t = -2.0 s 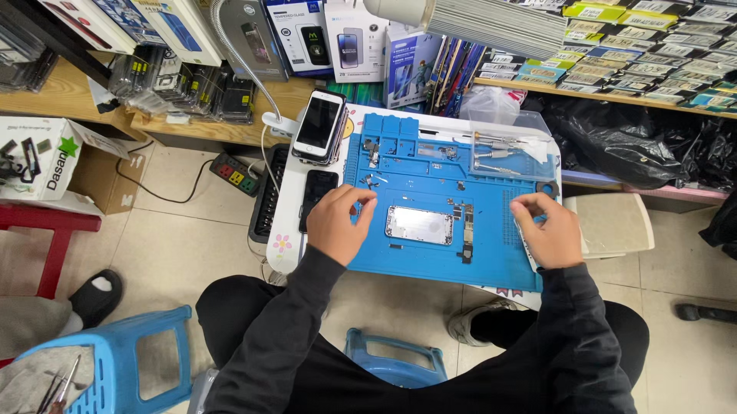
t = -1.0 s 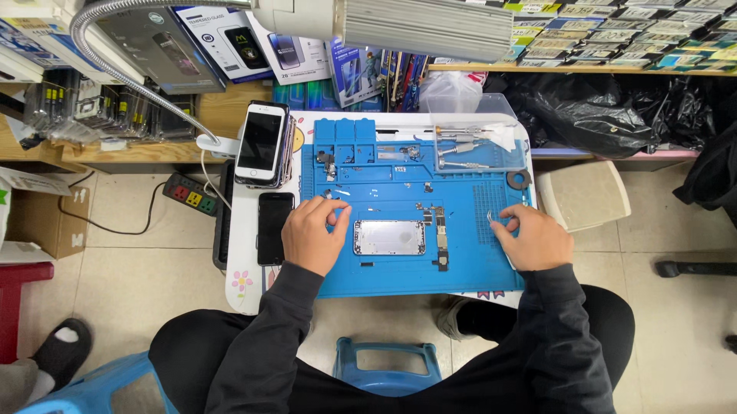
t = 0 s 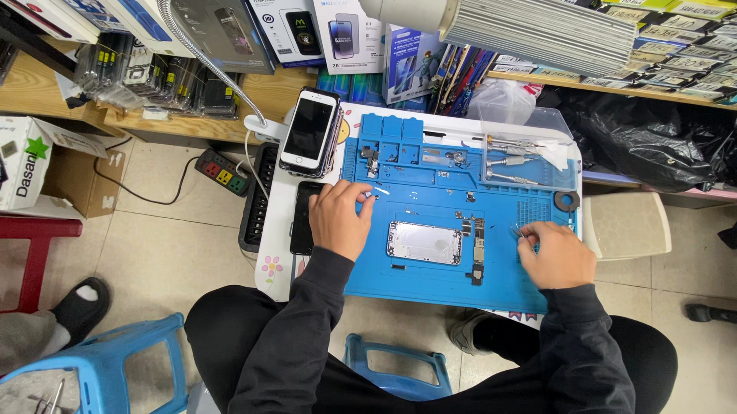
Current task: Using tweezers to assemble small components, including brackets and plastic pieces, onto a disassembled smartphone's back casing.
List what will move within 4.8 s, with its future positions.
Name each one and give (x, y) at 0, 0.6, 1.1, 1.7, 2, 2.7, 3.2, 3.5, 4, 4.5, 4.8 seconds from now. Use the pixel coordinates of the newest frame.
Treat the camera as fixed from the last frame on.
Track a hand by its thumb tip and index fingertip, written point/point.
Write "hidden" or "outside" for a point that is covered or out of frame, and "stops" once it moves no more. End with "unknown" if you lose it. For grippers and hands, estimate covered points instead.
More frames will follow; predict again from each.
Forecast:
curved metal tweezers: (523, 237) (486, 228) (432, 187) (412, 179) (417, 179) (416, 174) (411, 176) (409, 176) (413, 171) (497, 229) (496, 223)
left hand: (370, 200)/(369, 193) (372, 196)/(370, 186) (371, 187)/(371, 180) (373, 188)/(374, 179) (376, 190)/(376, 182) (377, 189)/(377, 180) (378, 190)/(377, 180) (376, 187)/(375, 179) (373, 185)/(372, 177) (368, 166)/(367, 154) (374, 163)/(377, 136)
right hand: (523, 241)/(524, 233) (475, 227)/(470, 211) (427, 189)/(423, 181) (407, 178)/(404, 175) (412, 178)/(407, 176) (412, 173)/(407, 171) (406, 177)/(406, 173) (406, 176)/(403, 173) (409, 176)/(406, 172) (485, 226)/(481, 220) (486, 222)/(483, 215)

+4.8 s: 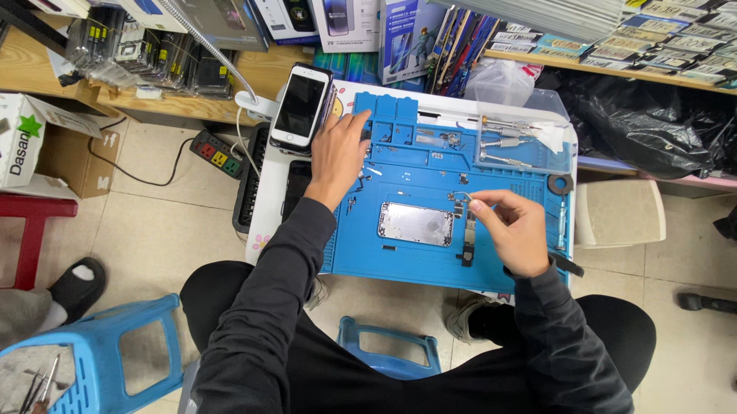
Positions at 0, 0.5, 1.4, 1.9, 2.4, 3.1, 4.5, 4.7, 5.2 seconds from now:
curved metal tweezers: (486, 205) (490, 204) (487, 209) (471, 216) (475, 219) (478, 222) stops
small black flex cable assembly: (362, 138) (363, 139) (411, 222) (411, 212) (412, 216) (417, 218) (414, 225) stops
left hand: (364, 143)/(367, 115) (364, 141)/(369, 137) (435, 222)/(434, 216) (433, 210)/(410, 176) (438, 214)/(433, 211) (437, 212)/(440, 212) stops
right hand: (474, 202)/(471, 195) (476, 197)/(472, 190) (471, 203)/(468, 197) (459, 212)/(453, 206) (462, 211)/(455, 207) (463, 215)/(457, 212) stops

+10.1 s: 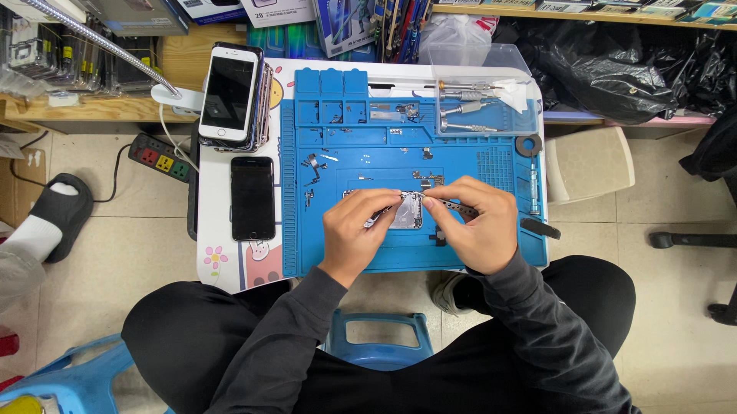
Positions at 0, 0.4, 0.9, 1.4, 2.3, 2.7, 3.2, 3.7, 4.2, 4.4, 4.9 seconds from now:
left hand: (397, 200)/(403, 201) (396, 199)/(402, 202) (396, 200)/(402, 203) (397, 199)/(402, 203) (398, 199)/(400, 198) (401, 203)/(398, 197) (407, 212)/(400, 200) (405, 225)/(400, 214) stops
right hand: (430, 196)/(423, 192) (428, 197)/(423, 194) (429, 198)/(423, 194) (429, 198)/(423, 194) (429, 197)/(425, 194) (430, 196)/(423, 192) (434, 195)/(429, 188) (431, 211)/(427, 203) stops

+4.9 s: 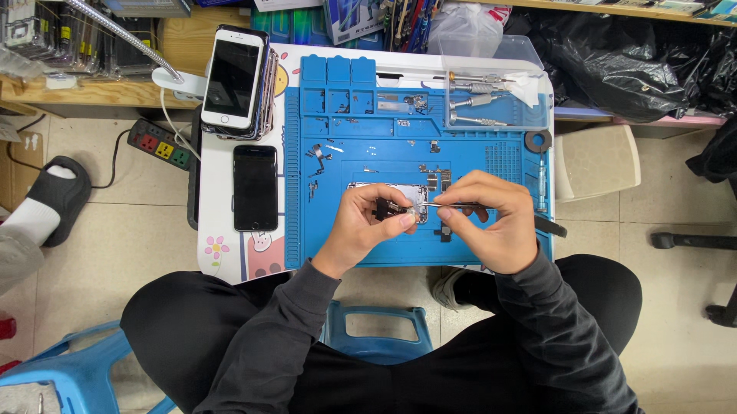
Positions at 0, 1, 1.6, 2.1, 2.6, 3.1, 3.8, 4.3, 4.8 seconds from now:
curved metal tweezers: (456, 206) (454, 212) (452, 207) (448, 203) (447, 202) (450, 203) (466, 193) (451, 203) (445, 206)
left hand: (415, 218)/(411, 207) (412, 226)/(409, 213) (417, 220)/(407, 208) (412, 211)/(403, 201) (414, 211)/(400, 198) (414, 212)/(400, 200) (399, 195)/(405, 196) stops
right hand: (441, 205)/(434, 202) (442, 211)/(438, 212) (441, 207)/(433, 207) (445, 200)/(435, 201) (444, 201)/(436, 198) (442, 202)/(434, 196) (454, 192)/(449, 185) (437, 200)/(434, 195) (431, 204)/(425, 197)

